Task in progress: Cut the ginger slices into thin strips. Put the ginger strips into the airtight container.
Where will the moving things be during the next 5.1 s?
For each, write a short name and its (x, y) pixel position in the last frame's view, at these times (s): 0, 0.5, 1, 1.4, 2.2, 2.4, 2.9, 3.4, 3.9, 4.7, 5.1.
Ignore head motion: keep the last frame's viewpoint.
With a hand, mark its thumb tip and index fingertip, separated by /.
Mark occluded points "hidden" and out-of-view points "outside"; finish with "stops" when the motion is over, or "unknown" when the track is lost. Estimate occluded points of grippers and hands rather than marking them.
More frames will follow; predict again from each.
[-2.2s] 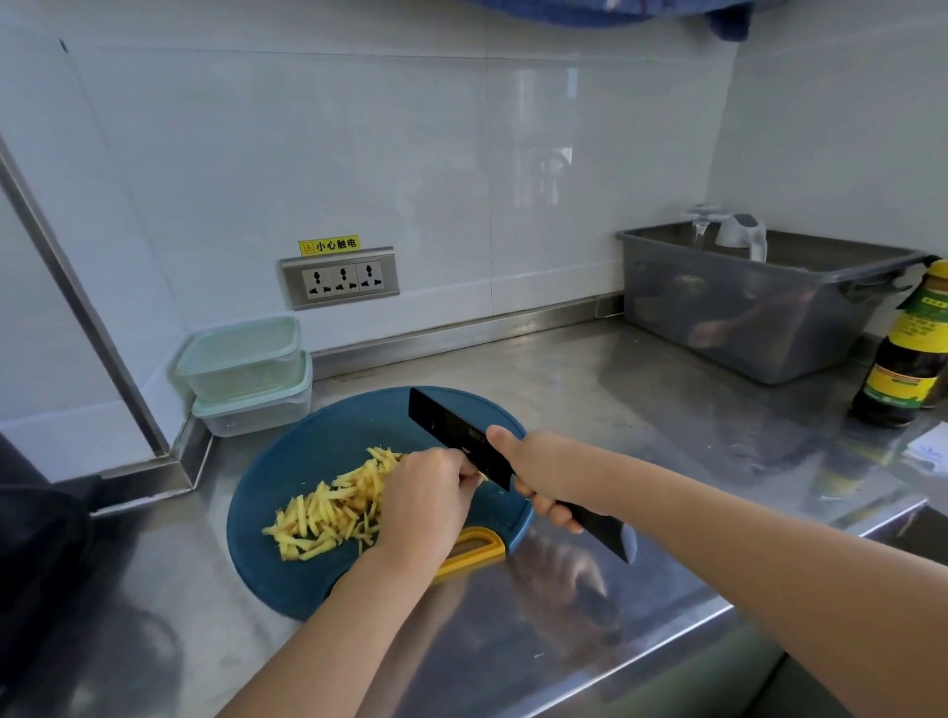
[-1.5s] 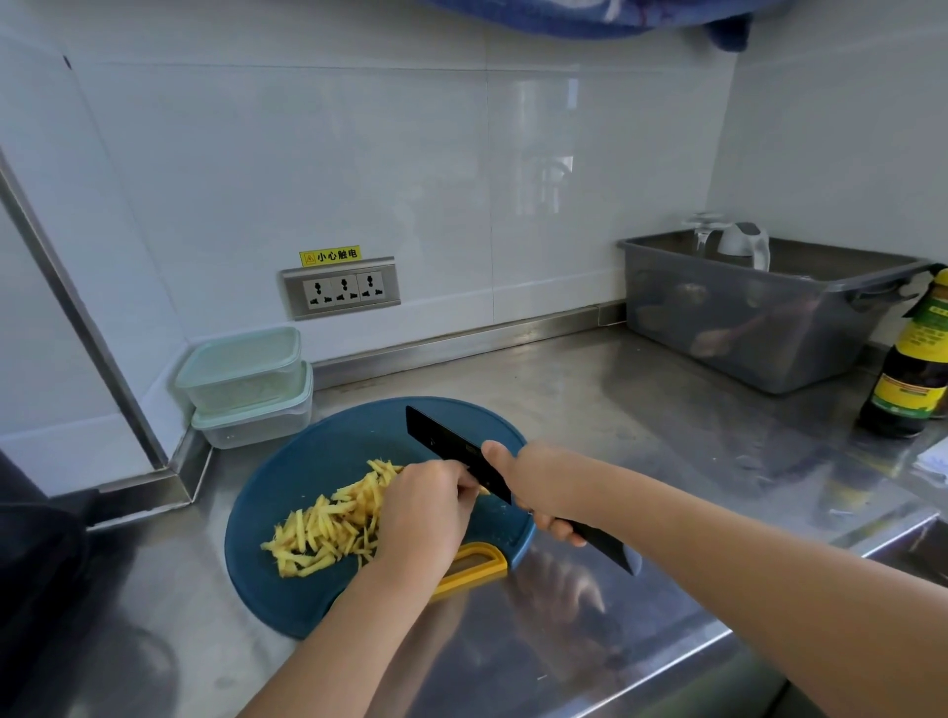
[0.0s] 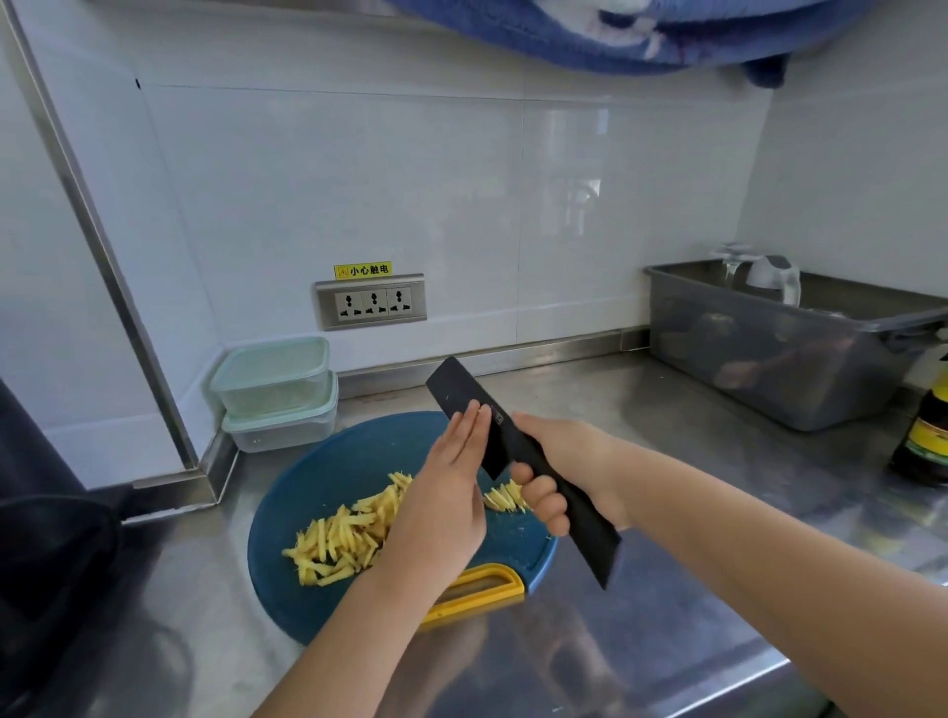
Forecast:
black kitchen knife: (521, 456) (525, 436) (508, 455) (553, 424) (577, 507) (551, 535) (469, 539) (505, 471) (532, 419) (634, 447) (628, 455)
pile of ginger strips: (353, 533) (353, 533) (353, 533) (353, 533) (353, 533) (353, 533) (373, 533) (386, 531) stops
left hand: (474, 465)/(486, 393) (413, 430)/(402, 387) (532, 528)/(517, 407) (487, 496)/(446, 410) (373, 446)/(348, 416) (327, 448)/(326, 476) (319, 455)/(319, 472) (459, 449)/(459, 398) (417, 442)/(425, 418) (333, 462)/(311, 450) (316, 452)/(302, 434)
right hand: (503, 411)/(526, 471) (505, 402)/(540, 462) (495, 461)/(550, 451) (531, 447)/(587, 426) (561, 499)/(595, 550) (539, 524)/(533, 512) (478, 526)/(472, 511) (492, 435)/(502, 493) (523, 391)/(524, 432) (612, 461)/(636, 468) (606, 458)/(634, 457)

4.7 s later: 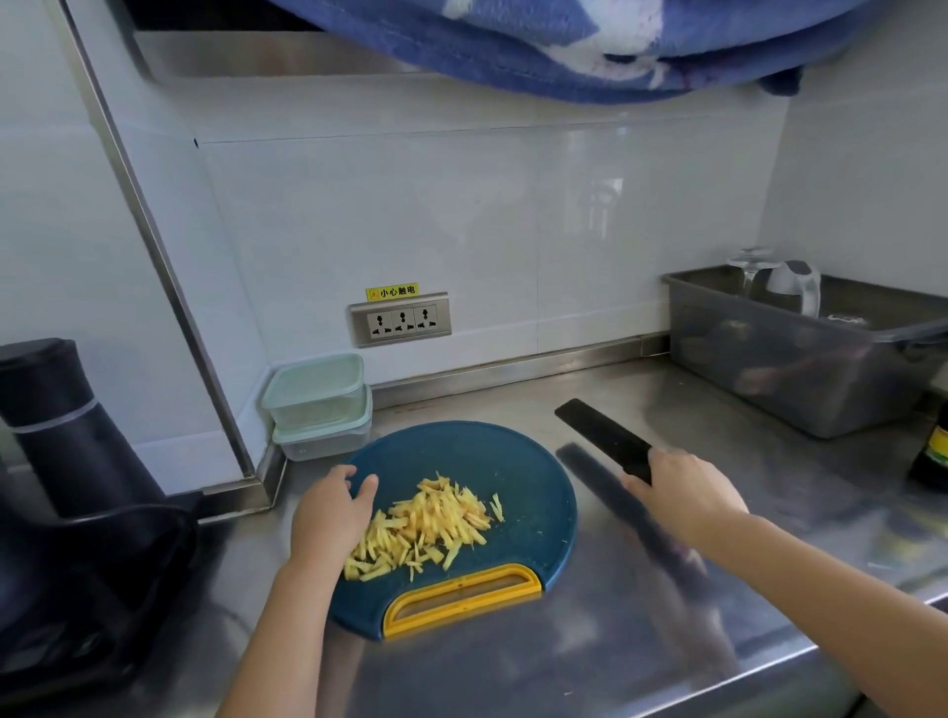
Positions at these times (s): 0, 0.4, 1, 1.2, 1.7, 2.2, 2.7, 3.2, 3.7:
black kitchen knife: (644, 459) (640, 465) (644, 450) (638, 445) (719, 482) stops
clear plastic container: (318, 406) (318, 406) (320, 399) (346, 387) (609, 549) (628, 635) (600, 556) (539, 480) (523, 467)
pale green container lid: (314, 380) (314, 380) (316, 374) (347, 361) (610, 503) (632, 579) (629, 533) (597, 464) (684, 419)
left hand: (370, 472)/(351, 461) (355, 464)/(342, 447) (309, 404)/(312, 398) (339, 372)/(338, 367) (591, 535)/(594, 524) (605, 620)/(613, 599) (564, 479)/(614, 519) (548, 455)/(583, 446) (496, 435)/(540, 429)
right hand: (624, 471)/(649, 477) (621, 467)/(648, 466) (636, 451)/(661, 446) (633, 444)/(657, 428) (669, 574)/(623, 484) (686, 668)/(667, 624) (641, 575)/(685, 569) (626, 532)/(672, 538) (737, 422)/(730, 424)

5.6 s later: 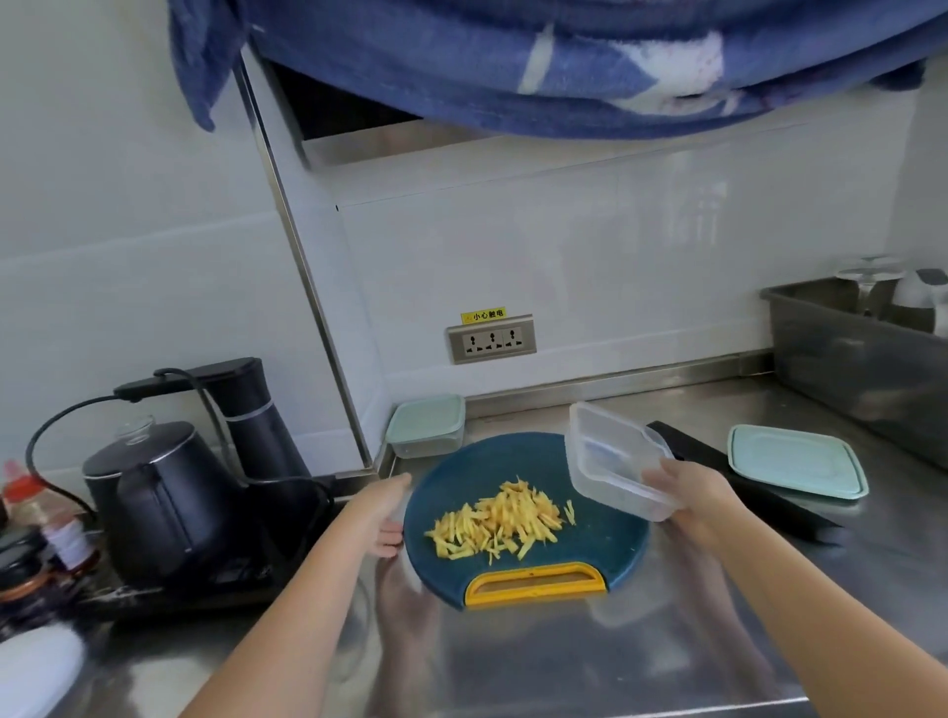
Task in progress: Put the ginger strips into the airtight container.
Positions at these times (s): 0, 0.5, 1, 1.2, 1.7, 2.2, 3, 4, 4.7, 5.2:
round blue cutting board with yellow handle: (524, 515) (526, 502) (527, 489) (503, 445) (482, 424) (500, 415) (535, 401) (549, 433) (534, 431) (535, 425)
pile of ginger strips: (499, 523) (508, 513) (519, 501) (481, 469) (462, 472) (465, 440) (487, 378) (445, 376) (488, 407) (495, 396)
clear plastic container: (619, 463) (629, 472) (680, 448) (746, 438) (664, 548) (581, 554) stops
right hand: (657, 465)/(653, 466) (658, 472)/(647, 471) (723, 451)/(698, 457) (801, 442)/(779, 444) (717, 517)/(715, 534) (665, 449)/(660, 478) (626, 430)/(617, 416) (437, 400)/(440, 389) (477, 436)/(475, 419) (483, 425)/(471, 429)

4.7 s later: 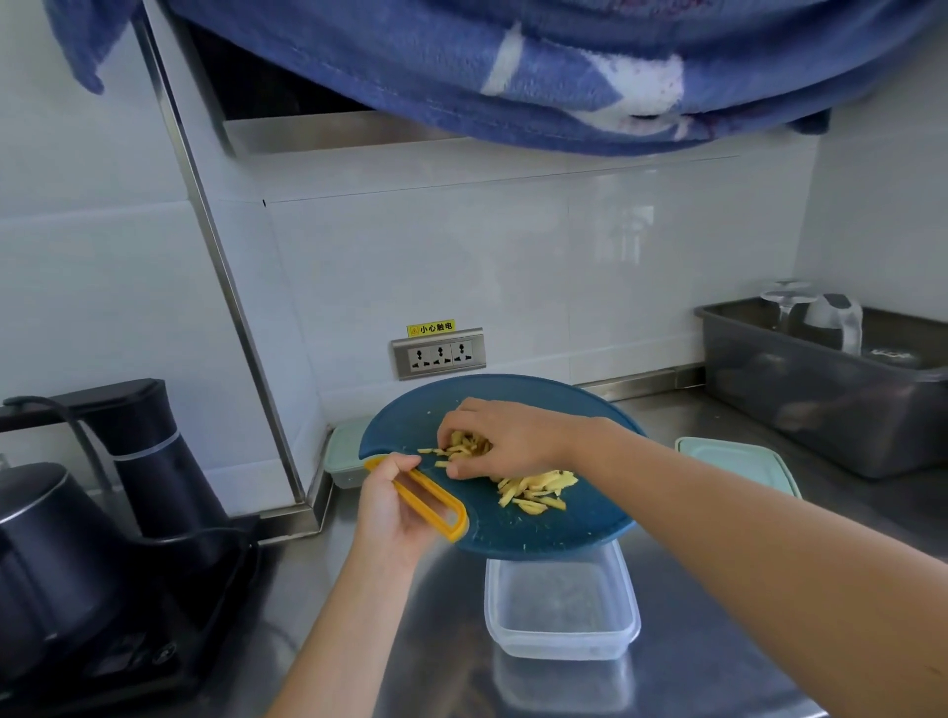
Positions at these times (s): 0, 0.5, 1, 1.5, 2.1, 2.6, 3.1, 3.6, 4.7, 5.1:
round blue cutting board with yellow handle: (507, 462) (506, 455) (510, 459) (492, 460) (486, 471) (494, 480) (499, 479) (493, 475) (481, 469) (479, 466)
pile of ginger strips: (511, 471) (514, 461) (537, 458) (540, 480) (549, 498) (540, 502) (539, 507) (538, 516) (533, 513) (545, 519)
left hand: (430, 454)/(440, 431) (423, 443)/(444, 424) (430, 442)/(448, 423) (417, 449)/(430, 434) (406, 465)/(423, 448) (416, 466)/(431, 453) (419, 467)/(430, 460) (415, 468)/(430, 464) (408, 463)/(423, 455) (410, 464)/(424, 456)
right hand: (442, 469)/(437, 448) (448, 455)/(432, 460) (435, 451)/(433, 402) (468, 477)/(454, 460) (453, 492)/(441, 461) (521, 444)/(519, 452) (496, 492)/(520, 450) (510, 508)/(532, 472) (527, 532)/(533, 490) (535, 545)/(536, 505)

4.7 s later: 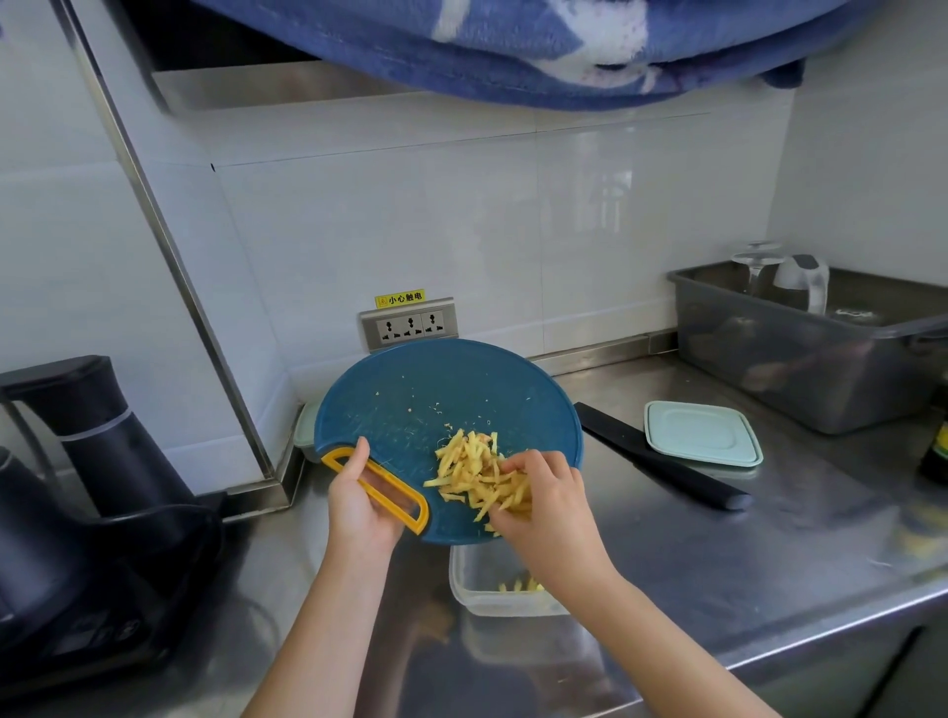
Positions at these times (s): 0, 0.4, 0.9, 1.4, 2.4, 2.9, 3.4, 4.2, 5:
round blue cutting board with yellow handle: (449, 438) (446, 436) (459, 429) (455, 428) (442, 418) (431, 408) (434, 403) (436, 400) (436, 389)
pile of ginger strips: (481, 477) (488, 482) (513, 521) (521, 558) (521, 569) stops
left hand: (373, 435)/(389, 427) (376, 436)/(391, 428) (383, 431)/(405, 421) (379, 432)/(403, 423) (366, 422)/(383, 413) (359, 420)/(376, 407) (361, 414)/(376, 403) (368, 407)/(384, 391) (367, 398)/(386, 384)
right hand: (491, 498)/(497, 457) (499, 510)/(500, 471) (467, 440)/(477, 391) (450, 509)/(437, 482) (500, 462)/(492, 444) (475, 491)/(471, 442) (504, 516)/(492, 521) (491, 545)/(490, 553) (516, 506)/(494, 461)

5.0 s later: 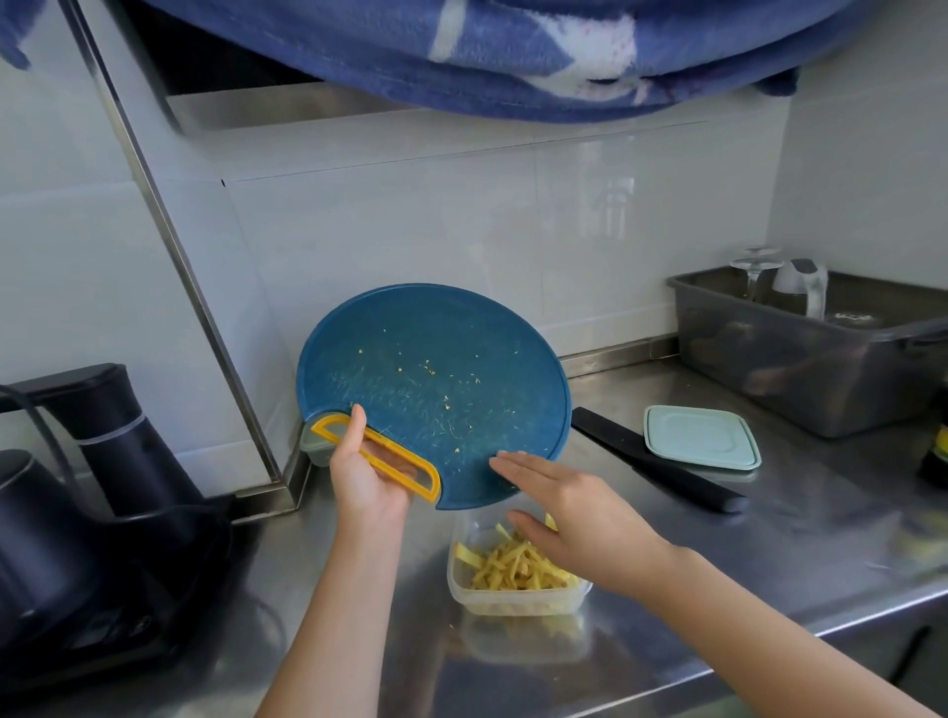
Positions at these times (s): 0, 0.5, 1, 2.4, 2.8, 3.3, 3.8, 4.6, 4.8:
round blue cutting board with yellow handle: (434, 394) (439, 395) (438, 395) (427, 391) (427, 413) (437, 477) (410, 545) (437, 568) (437, 568)
pile of ginger strips: (515, 564) (515, 564) (515, 564) (515, 564) (567, 566) (650, 570) (669, 581) (650, 566) (650, 566)
clear plastic container: (520, 564) (520, 564) (520, 564) (520, 564) (565, 545) (636, 553) (656, 570) (643, 559) (643, 559)
left hand: (367, 402)/(386, 389) (368, 401)/(382, 386) (361, 395)/(377, 382) (361, 422)/(351, 420) (354, 441)/(348, 439) (376, 496)/(371, 488) (374, 575)/(363, 551) (524, 585)/(541, 625) (581, 540)/(558, 551)
right hand: (511, 507)/(490, 464) (525, 478)/(493, 456) (533, 531)/(499, 547) (565, 537)/(596, 525) (633, 560)/(619, 578) (705, 551)/(703, 571) (740, 563)/(742, 599) (712, 483)/(735, 515) (764, 479)/(732, 448)

